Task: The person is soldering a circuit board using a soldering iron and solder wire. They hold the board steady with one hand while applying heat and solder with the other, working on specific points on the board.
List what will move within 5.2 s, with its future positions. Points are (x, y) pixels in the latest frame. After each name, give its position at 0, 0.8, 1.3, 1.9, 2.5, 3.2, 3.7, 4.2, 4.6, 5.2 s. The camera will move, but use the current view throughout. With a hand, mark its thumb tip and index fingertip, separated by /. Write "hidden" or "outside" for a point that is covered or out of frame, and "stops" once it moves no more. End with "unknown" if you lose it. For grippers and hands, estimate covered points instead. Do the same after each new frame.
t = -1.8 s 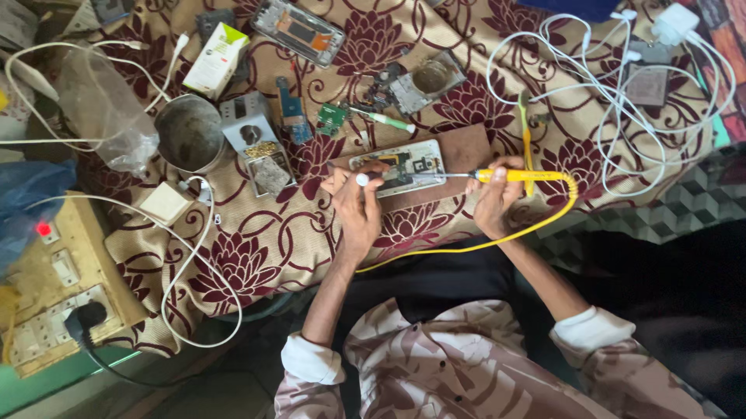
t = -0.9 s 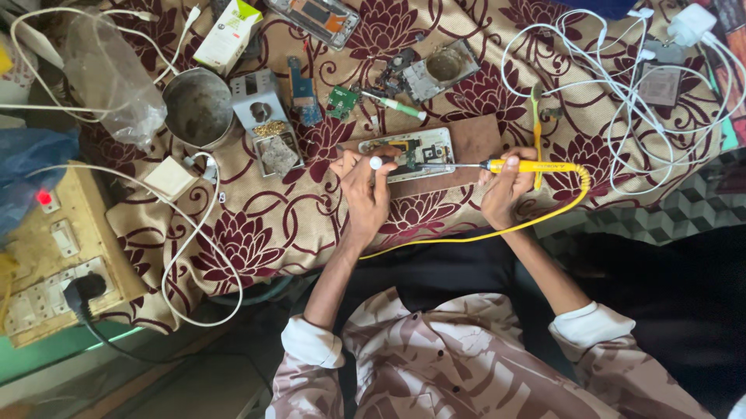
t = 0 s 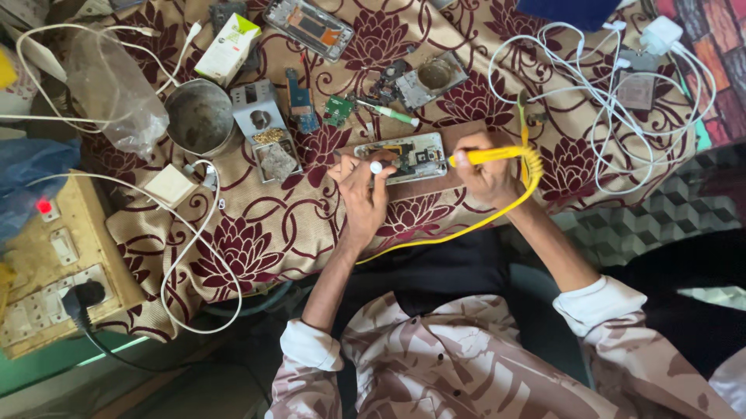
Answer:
yellow soldering iron: (480, 156) (489, 154) (505, 158) (505, 161) stops
right hand: (456, 153)/(460, 148) (487, 144)/(484, 148) (508, 147)/(502, 150) (505, 149)/(498, 153) stops

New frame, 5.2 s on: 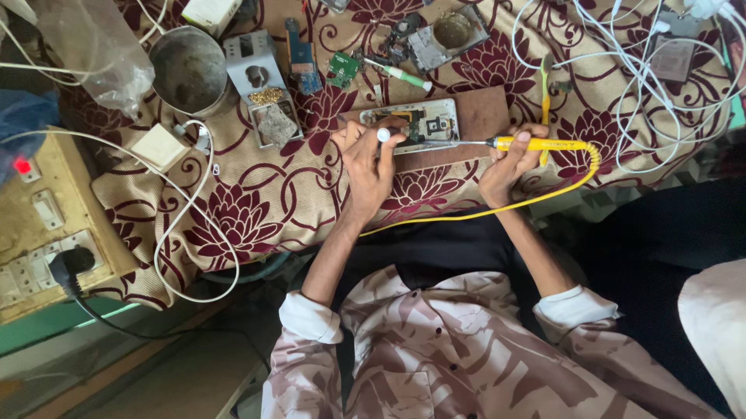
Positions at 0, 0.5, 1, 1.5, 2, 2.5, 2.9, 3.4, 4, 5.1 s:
yellow soldering iron: (522, 143) (519, 141) (523, 145) (529, 143) (534, 143) (528, 146) (506, 146) (513, 114) (533, 139) (528, 146)
thin hand tool with round white cap: (384, 135) (382, 137) (384, 140) (388, 140) (392, 138) (390, 136) (386, 139) (383, 132) (392, 120) (393, 129)
left hand: (396, 136)/(398, 130) (395, 138)/(398, 133) (397, 140)/(397, 137) (402, 140)/(406, 133) (407, 137)/(410, 137) (404, 137)/(410, 130) (400, 138)/(402, 131) (394, 132)/(399, 131) (406, 115)/(413, 120) (404, 128)/(411, 127)
right hand: (529, 133)/(518, 136) (524, 132)/(518, 125) (525, 136)/(517, 136) (528, 130)/(521, 133) (533, 130)/(524, 133) (525, 133)/(518, 133) (487, 136)/(489, 140) (503, 102)/(501, 112) (527, 136)/(527, 130) (516, 143)/(522, 137)

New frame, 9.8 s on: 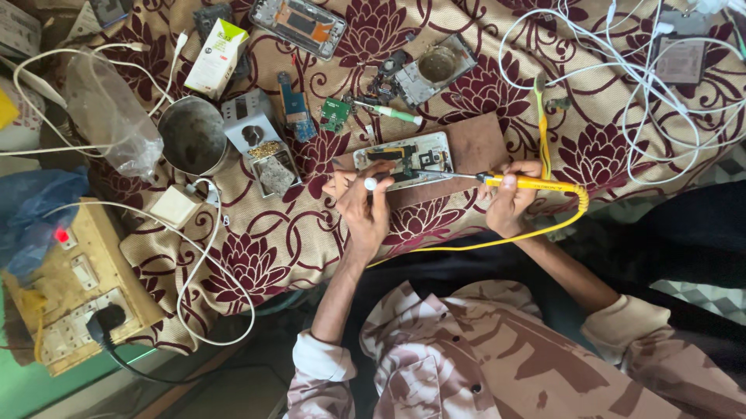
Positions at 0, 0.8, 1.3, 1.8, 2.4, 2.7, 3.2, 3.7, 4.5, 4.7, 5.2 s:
yellow soldering iron: (514, 182) (513, 183) (514, 182) (520, 183) (514, 184) (514, 185) (527, 165) (492, 71) (488, 52) (535, 68) (550, 152)
thin hand tool with round white cap: (371, 184) (370, 183) (370, 184) (372, 185) (372, 186) (371, 186) (368, 187) (360, 193) (358, 198) (359, 195) (363, 191)
left hand: (391, 179)/(390, 170) (387, 181)/(388, 171) (384, 177)/(392, 169) (389, 181)/(390, 173) (387, 179)/(387, 170) (388, 180)/(388, 171) (385, 184)/(384, 176) (376, 190)/(378, 180) (371, 199)/(374, 190) (373, 195)/(378, 189) (377, 189)/(383, 182)
right hand: (508, 177)/(508, 171) (507, 179)/(507, 173) (503, 177)/(504, 173) (522, 180)/(520, 172) (511, 181)/(507, 172) (511, 184)/(508, 175) (527, 157)/(529, 154) (480, 58)/(489, 59) (461, 38)/(467, 44) (532, 45)/(529, 52) (567, 142)/(539, 141)

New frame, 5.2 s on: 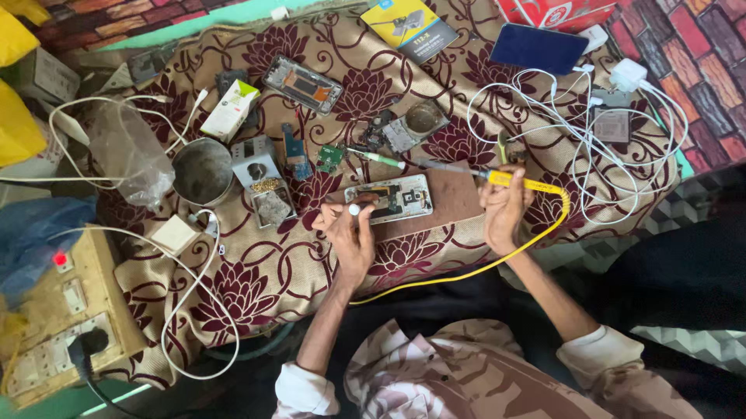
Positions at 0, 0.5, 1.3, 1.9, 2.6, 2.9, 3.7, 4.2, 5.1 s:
yellow soldering iron: (511, 180) (490, 199) (483, 199) (484, 202) (484, 198) (485, 199) (484, 199) (524, 176) (484, 219)
right hand: (522, 171)/(501, 173) (493, 188)/(482, 190) (483, 191)/(472, 192) (483, 189)/(477, 192) (485, 191)/(475, 193) (485, 190)/(474, 194) (482, 189)/(473, 193) (538, 172)/(513, 178) (491, 211)/(475, 217)

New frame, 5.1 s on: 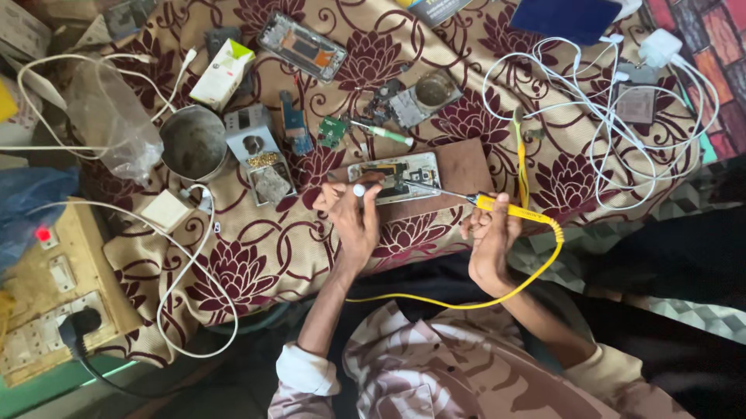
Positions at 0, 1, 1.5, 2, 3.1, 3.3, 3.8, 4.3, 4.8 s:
yellow soldering iron: (498, 206) (497, 186) (506, 192) (507, 191) (495, 189) (498, 188) stops
thin hand tool with round white cap: (359, 190) (355, 181) (435, 68) (358, 164) stops
left hand: (373, 188)/(380, 182) (367, 174)/(379, 169) (453, 73)/(469, 53) (365, 161)/(379, 154) (366, 167)/(382, 167) (365, 170)/(377, 165) (366, 170)/(376, 173) (367, 168)/(377, 169) (372, 167)/(381, 165)
right hand: (507, 199)/(489, 203) (498, 173)/(492, 180) (509, 182)/(497, 184) (509, 184)/(498, 184) (496, 180)/(488, 182) (500, 178)/(491, 183) (502, 176)/(493, 178) (502, 175)/(490, 178) (509, 175)/(498, 179)

